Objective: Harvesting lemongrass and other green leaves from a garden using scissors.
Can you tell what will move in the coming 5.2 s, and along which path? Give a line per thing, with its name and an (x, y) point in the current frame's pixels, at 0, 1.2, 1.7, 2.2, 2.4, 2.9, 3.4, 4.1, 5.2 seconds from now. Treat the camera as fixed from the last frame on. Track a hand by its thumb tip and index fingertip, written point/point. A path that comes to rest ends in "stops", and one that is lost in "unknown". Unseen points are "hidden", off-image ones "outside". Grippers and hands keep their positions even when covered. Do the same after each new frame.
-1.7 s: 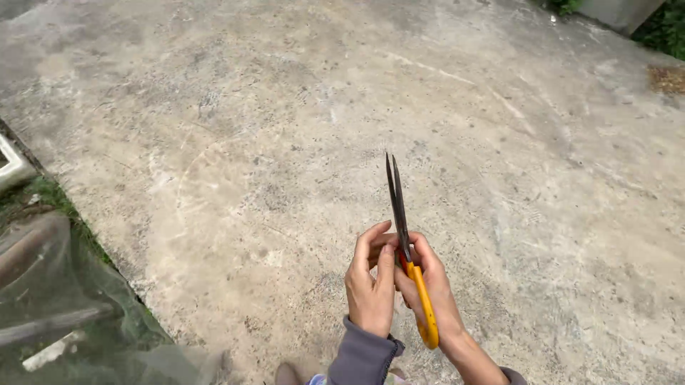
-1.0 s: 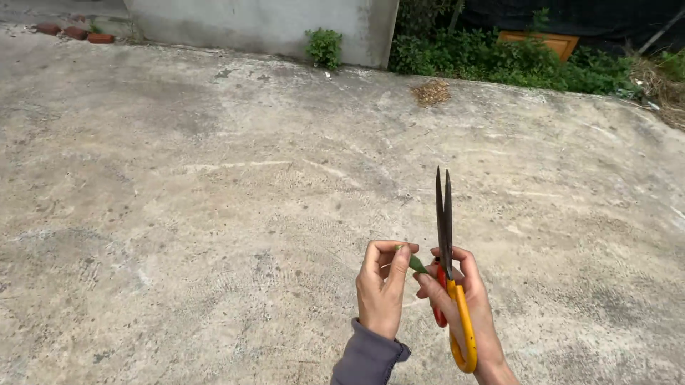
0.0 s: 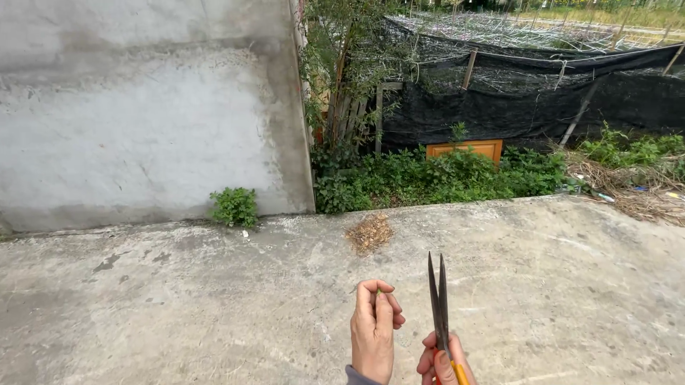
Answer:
scissors with yellow and red handles: (444, 346) (444, 165) (432, 141) (422, 122) (424, 102) (417, 96) (410, 77) (408, 81) (392, 91)
small green leaf: (379, 292) hidden hidden hidden hidden (395, 72) hidden hidden hidden
left hand: (382, 295)/(390, 293) (422, 115)/(425, 109) (409, 89)/(413, 85) (399, 76)/(401, 73) (400, 70)/(401, 66) (399, 71)/(394, 65) (380, 73)/(377, 67) (389, 79)/(387, 71) (368, 90)/(366, 93)
right hand: (447, 348)/(430, 343) (446, 159)/(437, 169) unknown

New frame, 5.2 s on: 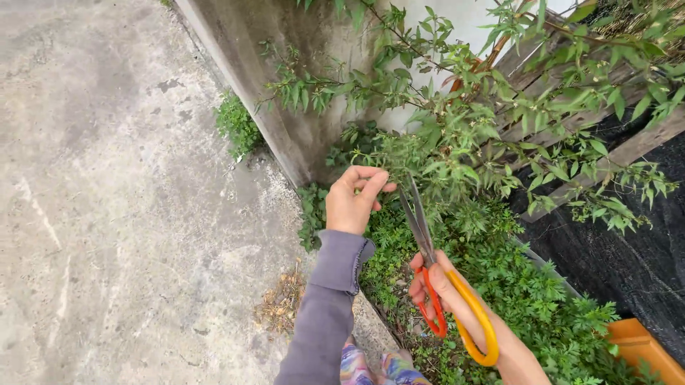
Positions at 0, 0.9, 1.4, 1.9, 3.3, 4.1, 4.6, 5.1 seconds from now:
scissors with yellow and red handles: (430, 260) (412, 238) (434, 279) (545, 299) (532, 232) (617, 349) outside outside
left hand: (382, 175)/(380, 174) (374, 183)/(375, 175) (352, 209)/(347, 189) (450, 217)/(439, 167) (459, 167)/(436, 135) (621, 224)/(629, 195) outside outside
right hand: (436, 265)/(413, 267) (418, 233)/(406, 263) (435, 281)/(413, 293) (576, 327)/(522, 292) (501, 229)/(534, 238) (578, 337)/(604, 330) outside outside

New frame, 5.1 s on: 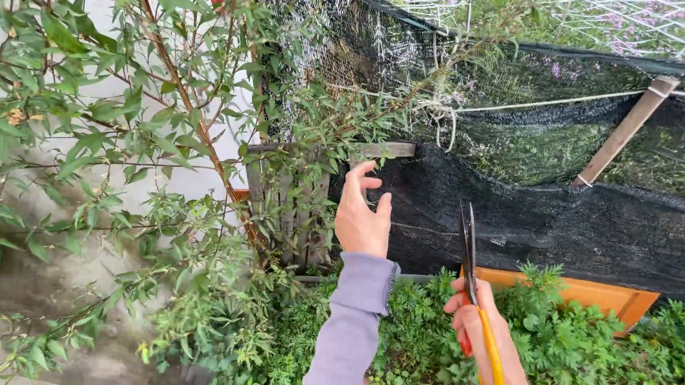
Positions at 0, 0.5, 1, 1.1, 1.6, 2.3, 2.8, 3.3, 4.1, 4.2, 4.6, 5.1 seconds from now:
scissors with yellow and red handles: (473, 297) (450, 273) (469, 276) (478, 281) (495, 271) (435, 281) (476, 298) (450, 284) (451, 285) (455, 289) (435, 271) (478, 328)
long thin leafy branch: (444, 73) (444, 73) (444, 73) (471, 65) (504, 146) (466, 190) (472, 206) (471, 237) (471, 255) (470, 251) (475, 257) (488, 229)
left hand: (389, 198)/(372, 166) (377, 160)/(363, 137) (425, 126)/(405, 76) (424, 127)/(410, 86) (397, 171)/(403, 162) (374, 206)/(387, 188) (381, 210)/(393, 204) (386, 221)/(399, 207) (384, 227)/(399, 212) (382, 228)/(399, 212) (382, 228)/(398, 213) (388, 215)/(401, 201)
right hand: (466, 302)/(456, 286) (442, 279)/(434, 264) (461, 284)/(457, 269) (472, 287)/(466, 273) (521, 296)/(479, 269) (491, 287)/(414, 302) (517, 310)/(461, 325) (435, 288)/(451, 309) (415, 303)/(474, 298) (421, 306)/(482, 309) (407, 285)/(446, 275) (458, 352)/(471, 325)

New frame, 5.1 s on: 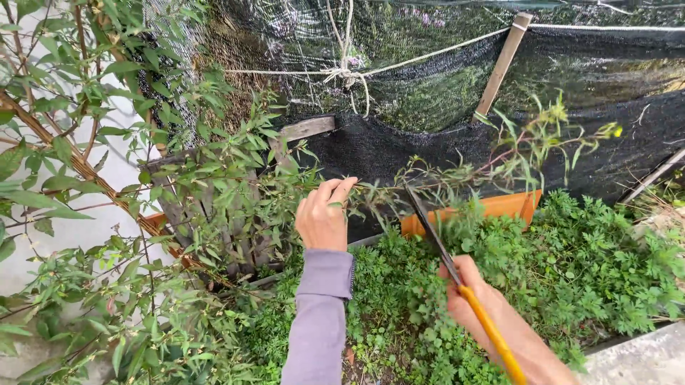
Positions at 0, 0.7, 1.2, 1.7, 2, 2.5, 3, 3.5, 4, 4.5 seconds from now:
scissors with yellow and red handles: (454, 273) (523, 262) (499, 242) (475, 240) (432, 249) (354, 223) (345, 231) (377, 271) (389, 319) outside
long thin leafy branch: (455, 182) (456, 180) (463, 185) (412, 143) (412, 143) (412, 143) (412, 143) (412, 143) hidden hidden
left hand: (341, 195)/(351, 177) (339, 202)/(352, 179) (345, 194)/(348, 170) (385, 189)/(382, 181) (349, 197)/(342, 188) (285, 218)/(278, 215) (261, 241)/(255, 239) (276, 312)/(271, 304) outside/(250, 379) outside
right hand: (444, 301)/(447, 272) (508, 277)/(514, 263) (482, 247)/(486, 250) (475, 249)/(463, 251) (455, 251)/(421, 257) (361, 212)/(350, 238) (347, 223)/(349, 250) (384, 264)/(376, 293) (383, 342)/(388, 345) outside

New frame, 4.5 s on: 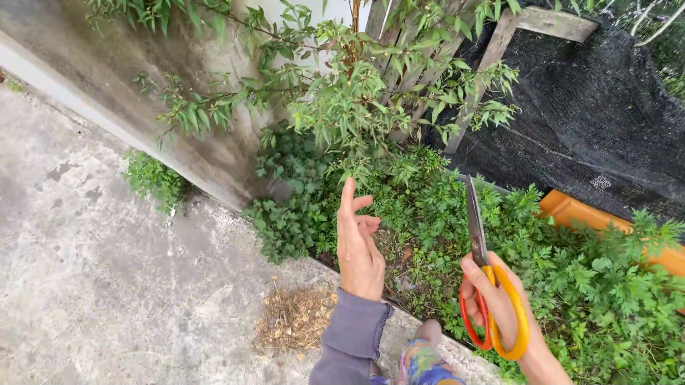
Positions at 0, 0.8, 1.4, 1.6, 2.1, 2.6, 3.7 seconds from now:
scissors with yellow and red handles: (479, 257) (461, 280) (512, 341) (522, 380) outside outside outside
left hand: (361, 224)/(347, 180) (300, 268)/(304, 240) (374, 262)/(395, 240) (417, 272)/(435, 255) (495, 294)/(527, 267) outside outside
right hand: (466, 262)/(464, 271) (449, 284)/(444, 290) (498, 338)/(494, 354) (508, 376)/outside outside outside outside

